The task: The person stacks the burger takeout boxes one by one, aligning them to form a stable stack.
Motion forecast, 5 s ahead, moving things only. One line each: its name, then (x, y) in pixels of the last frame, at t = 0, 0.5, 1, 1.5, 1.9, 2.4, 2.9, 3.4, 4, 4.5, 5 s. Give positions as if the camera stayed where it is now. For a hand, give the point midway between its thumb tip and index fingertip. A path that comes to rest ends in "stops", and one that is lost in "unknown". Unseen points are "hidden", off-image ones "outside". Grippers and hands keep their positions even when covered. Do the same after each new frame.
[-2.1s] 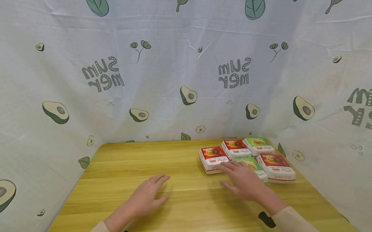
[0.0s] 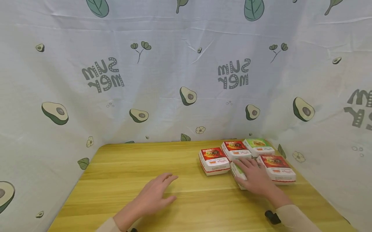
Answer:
red and white burger box: (214, 160) (214, 160) (214, 160) (214, 160) (214, 160) (214, 160) (215, 161) (215, 161) (216, 163) (212, 164) (205, 164)
left hand: (184, 187) (197, 182) (205, 171) (212, 164) (215, 163) (217, 162) (220, 160) (217, 162) (218, 163) (214, 164) (207, 164)

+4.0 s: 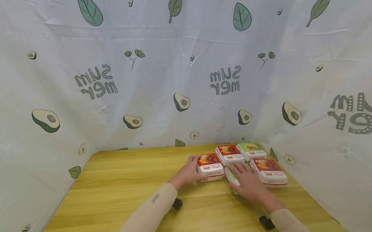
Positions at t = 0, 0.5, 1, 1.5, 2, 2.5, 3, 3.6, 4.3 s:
red and white burger box: (210, 167) (206, 168) (199, 169) (193, 169) (190, 169) (186, 169) (184, 171) (180, 171) (177, 172)
left hand: (212, 167) (208, 169) (201, 169) (196, 169) (192, 170) (188, 170) (186, 171) (182, 172) (179, 173)

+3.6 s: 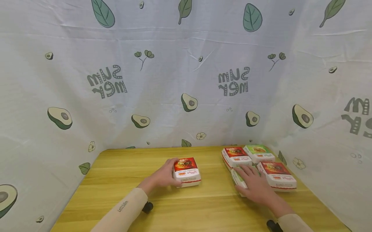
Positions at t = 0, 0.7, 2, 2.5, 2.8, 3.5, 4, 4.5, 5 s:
green and white burger box: (249, 180) (249, 180) (249, 180) (249, 180) (248, 178) (246, 177) (244, 174) (238, 172) (235, 170)
right hand: (241, 178) (242, 178) (244, 181) (246, 182) (247, 180) (246, 179) (243, 178) (238, 175) (234, 173)

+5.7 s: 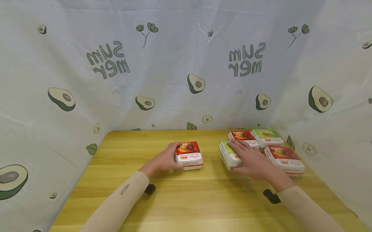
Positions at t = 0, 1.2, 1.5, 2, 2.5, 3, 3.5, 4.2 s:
green and white burger box: (235, 154) (219, 148) (215, 147) (208, 146) (204, 145) (200, 145) (196, 145) (195, 145)
right hand: (236, 157) (221, 152) (217, 151) (211, 149) (207, 148) (202, 147) (198, 147) (196, 148)

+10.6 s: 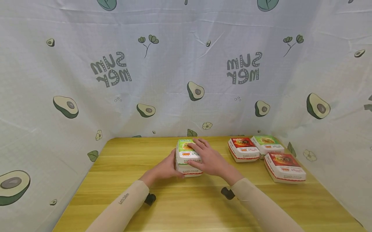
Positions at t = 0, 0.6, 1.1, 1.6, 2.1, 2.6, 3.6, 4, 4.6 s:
left hand: (190, 162) (190, 161) (187, 157) (190, 155) (193, 154) stops

